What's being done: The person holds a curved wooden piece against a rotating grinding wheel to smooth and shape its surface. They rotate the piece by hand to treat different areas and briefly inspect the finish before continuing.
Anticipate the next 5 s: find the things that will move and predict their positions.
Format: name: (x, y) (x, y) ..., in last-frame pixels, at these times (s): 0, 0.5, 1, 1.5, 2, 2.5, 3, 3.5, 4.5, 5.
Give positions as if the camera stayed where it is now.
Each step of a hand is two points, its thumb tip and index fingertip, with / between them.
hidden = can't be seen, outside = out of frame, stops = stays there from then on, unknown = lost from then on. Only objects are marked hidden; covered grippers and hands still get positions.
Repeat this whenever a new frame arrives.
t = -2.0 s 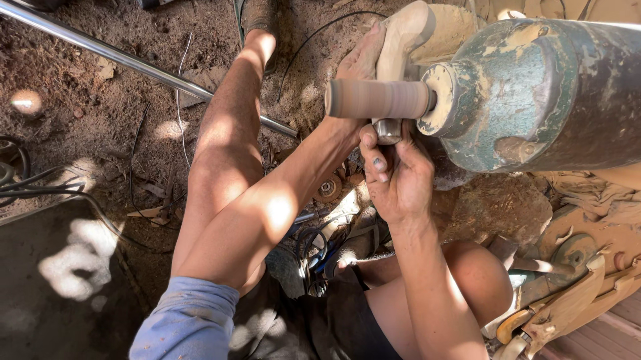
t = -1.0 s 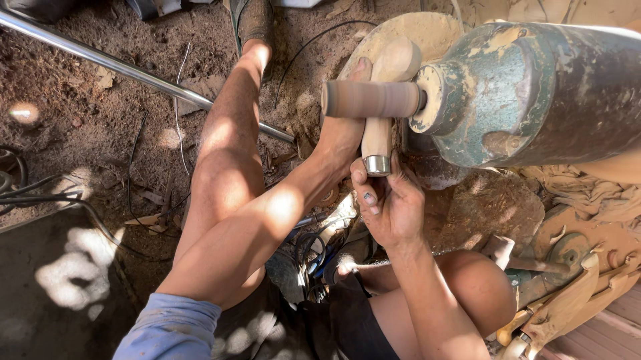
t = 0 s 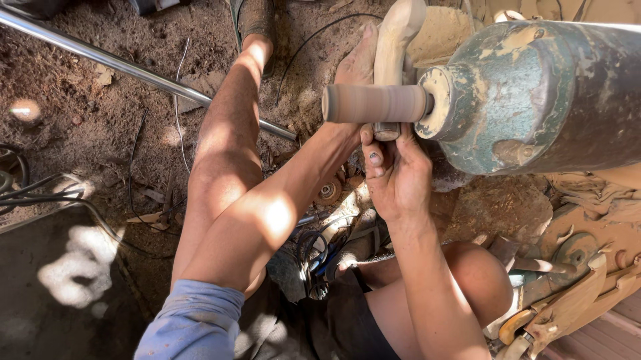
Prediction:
curved wooden handle with metal ferrule: (389, 65) (392, 84) (395, 89) (393, 64) (391, 67) (387, 109) (384, 74) (387, 71) (383, 103) (380, 64)
left hand: (367, 26)/(401, 42) (372, 52)/(403, 67) (374, 50)/(399, 57) (375, 24)/(411, 40) (371, 23)/(408, 42) (377, 68)/(410, 83) (361, 31)/(403, 50) (365, 30)/(404, 45) (355, 70)/(387, 74) (356, 19)/(394, 36)
right hand: (406, 123)/(387, 116) (412, 142)/(384, 137) (410, 147)/(383, 143) (407, 125)/(389, 117) (409, 130)/(390, 118) (407, 165)/(383, 163) (409, 135)/(388, 125) (409, 129)/(387, 119) (406, 153)/(376, 165) (405, 121)/(383, 125)

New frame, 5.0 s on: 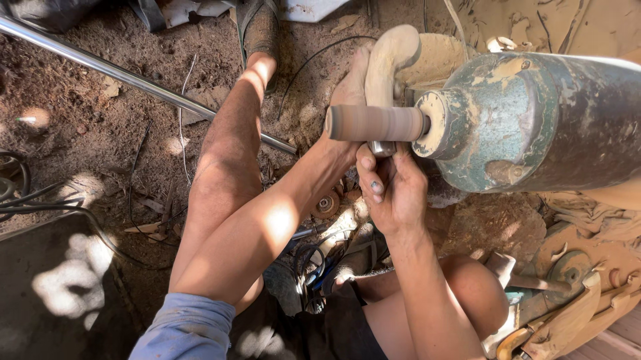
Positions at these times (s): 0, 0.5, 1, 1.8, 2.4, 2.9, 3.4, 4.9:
curved wooden handle with metal ferrule: (380, 88) (380, 107) (383, 90) (381, 95) (382, 135) (382, 89) (382, 139) (351, 185)
left hand: (358, 46)/(393, 63) (359, 65)/(401, 83) (363, 50)/(395, 68) (356, 62)/(399, 76) (364, 97)/(392, 104) (360, 53)/(395, 70) (363, 101)/(379, 109) (347, 245)/(328, 204)
right hand: (403, 141)/(381, 144) (404, 156)/(375, 156) (407, 137)/(383, 143) (402, 148)/(383, 148) (405, 178)/(378, 183) (408, 140)/(385, 147) (404, 185)/(374, 194) (367, 189)/(348, 172)

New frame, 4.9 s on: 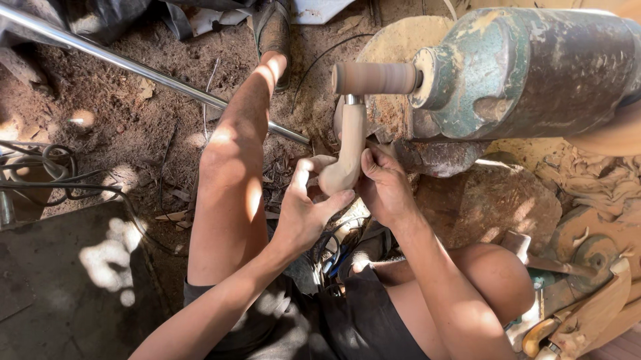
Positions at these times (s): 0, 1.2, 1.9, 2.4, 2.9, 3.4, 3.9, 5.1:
curved wooden handle with metal ferrule: (353, 146) (347, 144) (357, 70) (368, 53) (368, 54) (370, 64) (371, 62) (373, 58)
left hand: (351, 197)/(332, 164) (333, 129)/(342, 110) (349, 87)/(362, 83) (366, 84)/(368, 78) (370, 87)/(375, 91) (363, 88)/(371, 103) (370, 87)/(373, 104) (371, 87)/(373, 79)
right hand: (368, 150)/(350, 138) (361, 146)/(347, 133) (377, 119)/(362, 109) (392, 103)/(374, 95) (394, 106)/(376, 99) (393, 116)/(375, 106) (390, 118)/(376, 107) (387, 99)/(375, 93)

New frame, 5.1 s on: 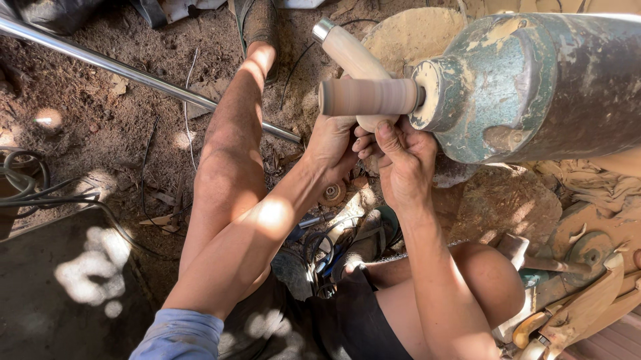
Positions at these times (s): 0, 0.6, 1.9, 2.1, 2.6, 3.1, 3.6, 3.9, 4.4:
curved wooden handle with metal ferrule: (370, 74) (369, 80) (373, 93) (372, 87) (373, 79) (372, 92) (374, 70) (371, 81) (377, 68)
left hand: (367, 105)/(369, 96) (368, 107)/(374, 117) (360, 114)/(378, 118) (371, 112)/(372, 120) (373, 118)/(372, 124) (360, 116)/(378, 112) (369, 104)/(365, 73) (358, 109)/(369, 122) (369, 98)/(370, 72)
right hand: (384, 126)/(371, 115) (386, 140)/(374, 125) (381, 153)/(374, 134) (378, 140)/(371, 124) (379, 135)/(375, 120) (393, 152)/(370, 140) (402, 126)/(376, 122) (396, 141)/(370, 134) (403, 125)/(377, 122)

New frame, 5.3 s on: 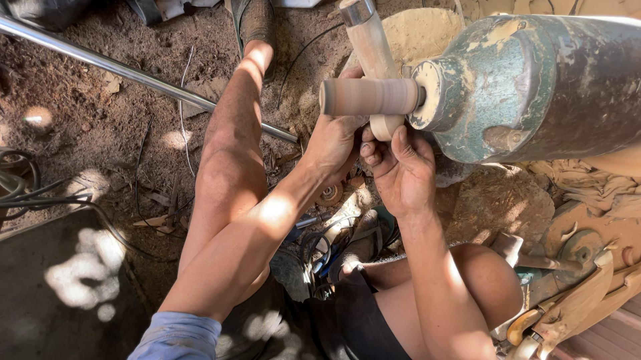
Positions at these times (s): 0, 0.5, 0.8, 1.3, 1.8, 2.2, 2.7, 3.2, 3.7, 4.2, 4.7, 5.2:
curved wooden handle with metal ferrule: (380, 68) (380, 70) (383, 72) (381, 75) (384, 106) (385, 82) (382, 119) (390, 91) (382, 127) (381, 115) (366, 100) (377, 76)
left hand: (372, 99)/(369, 69) (367, 109)/(372, 79) (364, 114)/(363, 84) (364, 106)/(371, 79) (364, 128)/(380, 115) (370, 112)/(381, 116) (365, 136)/(380, 117) (373, 106)/(382, 85) (366, 128)/(383, 112) (367, 119)/(375, 132) (358, 108)/(360, 103) (346, 94)/(359, 85)
right hand: (405, 129)/(379, 124) (401, 134)/(379, 126) (401, 139)/(380, 129) (404, 132)/(379, 124) (398, 160)/(374, 154) (396, 142)/(374, 132) (393, 174)/(366, 167) (401, 142)/(378, 128) (393, 175)/(367, 163) (398, 161)/(367, 154) (393, 146)/(360, 145) (357, 133)/(352, 148)

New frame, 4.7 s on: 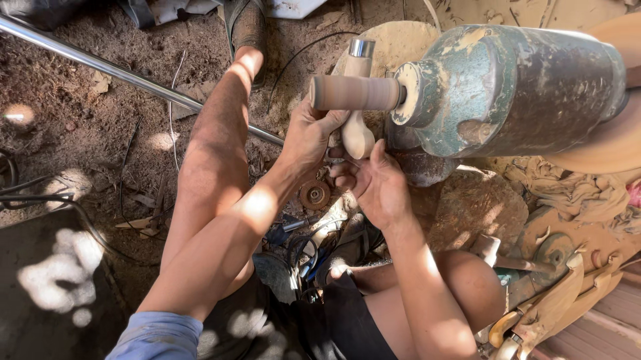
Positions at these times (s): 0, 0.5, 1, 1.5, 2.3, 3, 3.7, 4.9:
curved wooden handle with metal ferrule: (354, 100) (363, 77) (376, 72) (377, 70) (372, 75) (371, 73) (364, 96) (373, 74)
left hand: (346, 108)/(348, 104) (335, 94)/(346, 86) (343, 76)/(360, 74) (344, 70)/(361, 72) (342, 83)/(360, 77) (343, 92)/(350, 88) (341, 120)/(346, 113) (344, 86)/(356, 77)
right hand: (378, 143)/(347, 143) (344, 130)/(340, 144) (342, 123)/(343, 133) (341, 119)/(341, 135) (348, 125)/(344, 130) (353, 126)/(349, 132) (362, 154)/(350, 157) (347, 128)/(344, 140)

